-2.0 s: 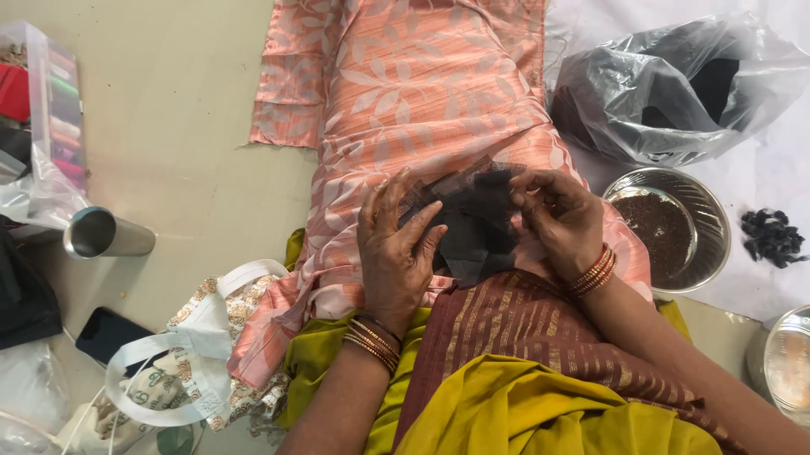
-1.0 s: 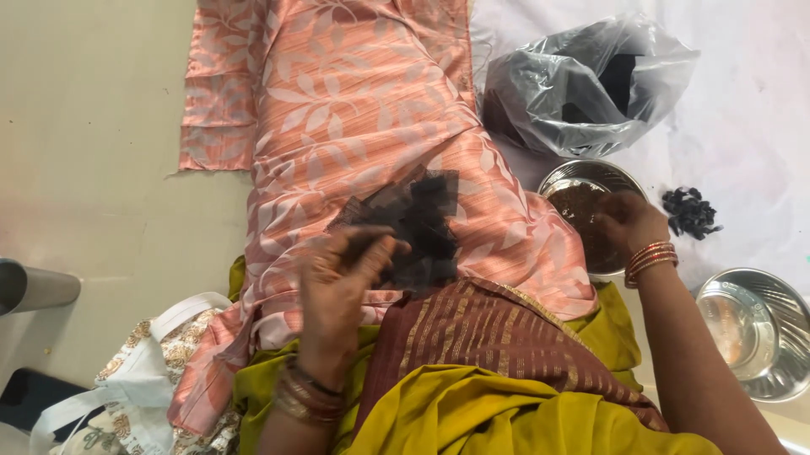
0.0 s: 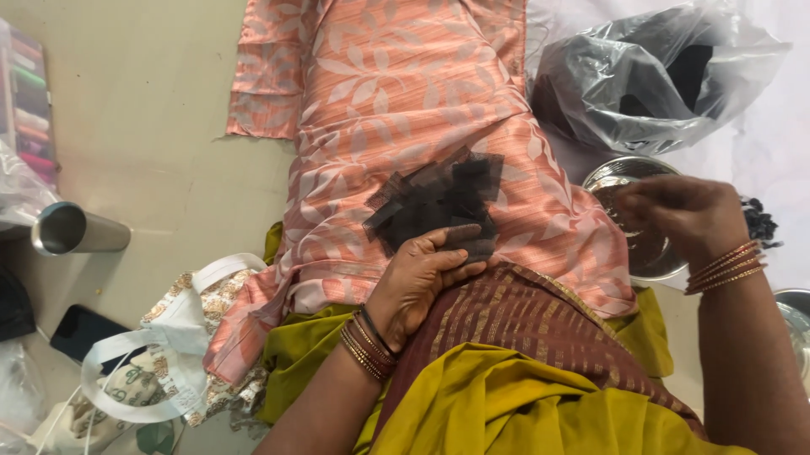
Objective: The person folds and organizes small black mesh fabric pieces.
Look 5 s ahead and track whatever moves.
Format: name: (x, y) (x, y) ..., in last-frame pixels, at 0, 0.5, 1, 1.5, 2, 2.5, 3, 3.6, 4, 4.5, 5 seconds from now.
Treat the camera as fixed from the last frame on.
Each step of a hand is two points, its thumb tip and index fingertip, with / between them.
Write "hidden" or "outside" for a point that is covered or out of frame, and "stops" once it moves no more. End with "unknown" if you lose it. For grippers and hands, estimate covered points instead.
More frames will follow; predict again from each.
left hand: (465, 250)/(476, 234) (461, 248)/(476, 246) (460, 249)/(476, 241) (460, 249)/(478, 243) (453, 246)/(475, 242) (459, 247)/(481, 243) (468, 249)/(487, 238) (474, 253)/(496, 233) (468, 255)/(487, 240) (465, 252)/(486, 240) (461, 250)/(480, 236)
right hand: (636, 204)/(633, 194) (481, 249)/(473, 239) (486, 242)/(473, 231) (564, 213)/(557, 206) (634, 229)/(635, 215) (524, 235)/(520, 230) (494, 241)/(488, 247) (506, 238)/(502, 246) (613, 199)/(616, 196) (621, 244)/(630, 241) (630, 234)/(628, 239)

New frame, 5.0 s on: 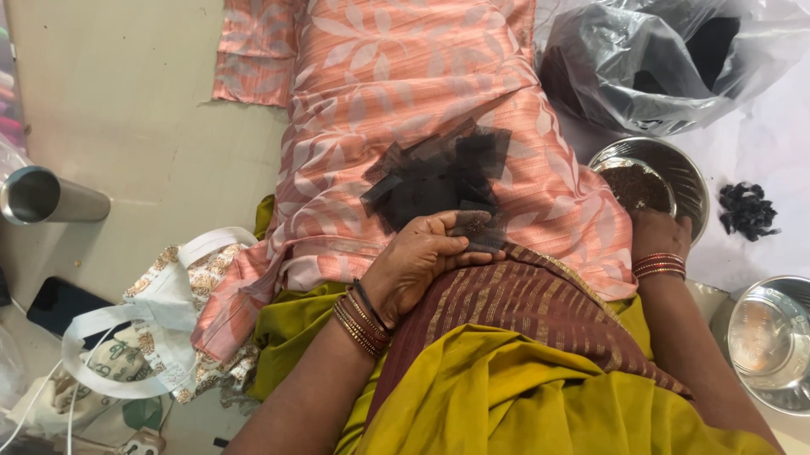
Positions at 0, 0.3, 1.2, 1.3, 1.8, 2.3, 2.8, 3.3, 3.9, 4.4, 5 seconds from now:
left hand: (469, 235)/(488, 220) (469, 235)/(489, 224) (470, 238)/(491, 222) (470, 237)/(491, 221) (468, 234)/(489, 219) (475, 235)/(496, 221) (476, 234)/(495, 221) (472, 217)/(486, 227) (466, 222)/(483, 227) (462, 223)/(476, 233) (472, 226)/(481, 240)
right hand: (632, 221)/(630, 226) (627, 222)/(634, 220) (512, 227)/(512, 215) (499, 231)/(498, 222) (513, 210)/(518, 195) (497, 222)/(512, 164) (488, 224)/(497, 170) (494, 220)/(494, 174) (508, 240)/(487, 235) (500, 249)/(479, 237) (491, 239)/(487, 228)

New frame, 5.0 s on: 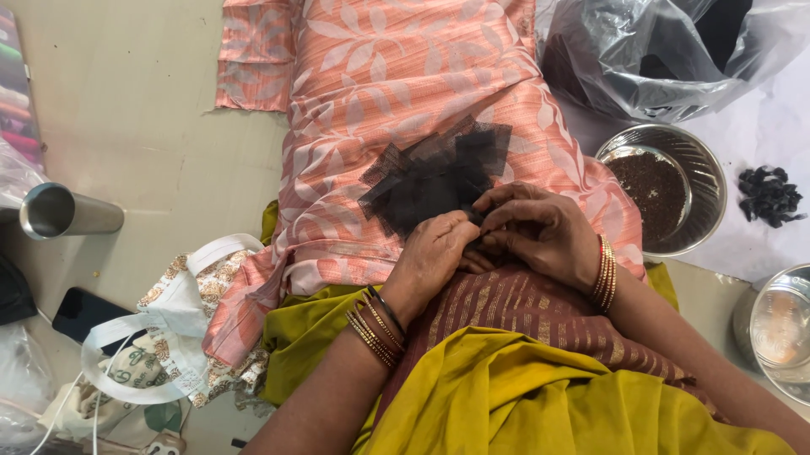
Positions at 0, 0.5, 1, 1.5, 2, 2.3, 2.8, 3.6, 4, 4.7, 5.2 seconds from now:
small black mesh fabric piece: (473, 220) (469, 224) (467, 218) (468, 224) (470, 235) (473, 241) (484, 242) (489, 227) (489, 228) (486, 235) (489, 237)
left hand: (474, 228)/(483, 242) (459, 229)/(478, 206) (465, 225)/(471, 198) (463, 216)/(477, 213) (473, 229)/(481, 231) (472, 222)/(476, 219) (477, 224)/(478, 225) (474, 228)/(473, 214) (479, 232)/(479, 224) (488, 247)/(487, 227) (480, 239)/(480, 230)
right hand: (492, 241)/(487, 230) (497, 228)/(493, 221) (498, 223)/(491, 213) (498, 231)/(494, 221) (494, 250)/(486, 244) (496, 245)/(488, 236) (497, 241)/(494, 230) (509, 223)/(524, 187) (500, 231)/(511, 194) (501, 233)/(506, 198) (504, 243)/(497, 192)

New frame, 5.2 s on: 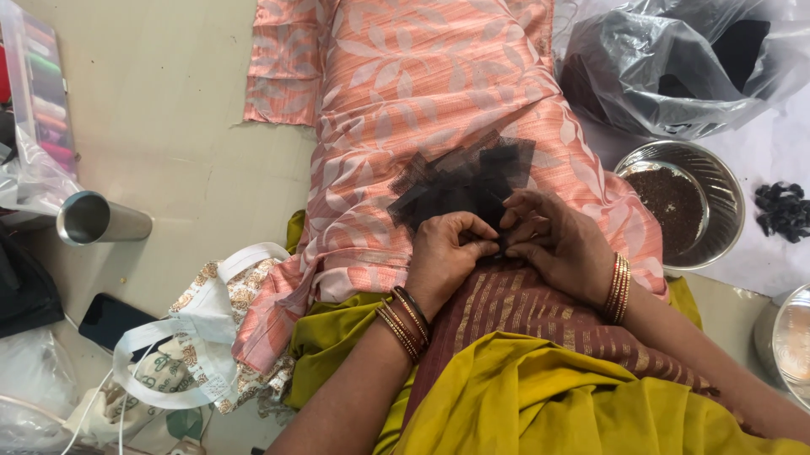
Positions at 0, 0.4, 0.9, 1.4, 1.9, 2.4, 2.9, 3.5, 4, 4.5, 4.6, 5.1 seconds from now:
small black mesh fabric piece: (501, 245) (501, 252) (506, 247) (508, 255) (505, 252) (508, 249) (494, 248) (502, 252) (488, 249) (468, 246) (487, 244) (493, 245)
left hand: (492, 246)/(492, 238) (498, 255)/(477, 222) (506, 252)/(492, 214) (499, 250)/(486, 214) (500, 255)/(489, 217) (504, 246)/(489, 205) (495, 236)/(477, 207) (502, 236)/(485, 212) (487, 225)/(470, 206) (487, 230)/(479, 208) (489, 234)/(480, 212) (491, 237)/(499, 203)
right hand: (516, 251)/(510, 202) (514, 257)/(494, 215) (518, 247)/(515, 233) (520, 260)/(497, 241) (518, 260)/(511, 248) (515, 237)/(519, 228) (524, 263)/(502, 224) (525, 244)/(526, 258) (512, 243)/(508, 212) (499, 259)/(474, 218) (501, 248)/(492, 200) (512, 248)/(496, 194)

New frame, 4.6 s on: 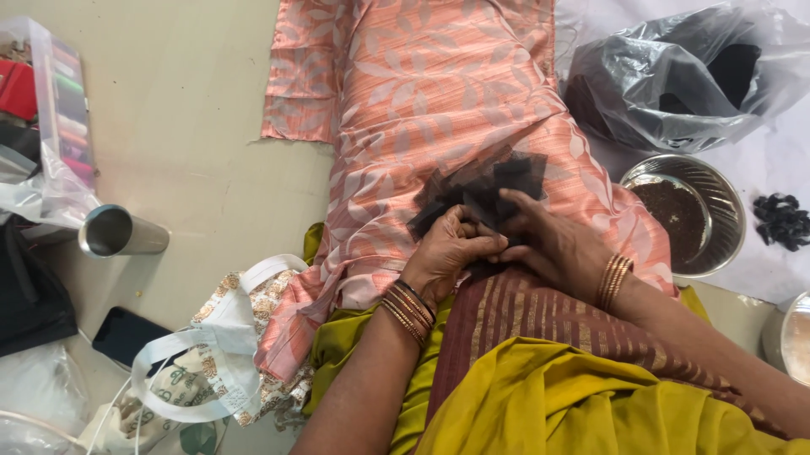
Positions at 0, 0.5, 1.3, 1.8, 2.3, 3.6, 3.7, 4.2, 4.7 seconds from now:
small black mesh fabric piece: (499, 250) (505, 251) (515, 246) (516, 233) (513, 236) (508, 231) stops
left hand: (500, 241)/(490, 219) (503, 244)/(509, 210) (513, 245)/(508, 199) (504, 220)/(526, 254) (510, 236)/(518, 242) (497, 224)/(504, 237) (497, 225)/(504, 237) (499, 236)/(508, 233) (498, 236)/(502, 231)
right hand: (512, 255)/(502, 207) (524, 254)/(507, 201) (525, 240)/(546, 201) (536, 232)/(558, 206) (531, 244)/(537, 203) (528, 232)/(528, 200) (528, 232)/(528, 201) (524, 231)/(528, 211) (515, 237)/(513, 205)

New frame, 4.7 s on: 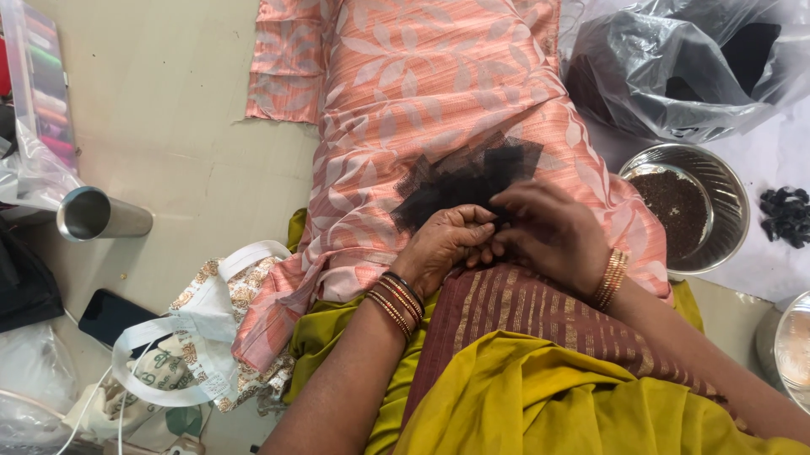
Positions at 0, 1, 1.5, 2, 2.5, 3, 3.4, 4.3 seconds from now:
small black mesh fabric piece: (499, 225) (497, 233) (502, 224) (502, 238) (507, 233) (501, 250) (502, 256) (508, 241)
left hand: (489, 227)/(494, 222) (490, 227)/(494, 229) (489, 227)/(493, 229) (501, 237)/(502, 251) (501, 241)/(506, 234) (493, 223)/(498, 240) (499, 233)/(503, 251) (499, 224)/(506, 226)
right hand: (506, 229)/(505, 196) (506, 234)/(500, 221) (515, 222)/(512, 200) (515, 254)/(516, 238) (514, 220)/(526, 249) (518, 229)/(519, 201) (514, 254)/(482, 206) (526, 221)/(536, 161)

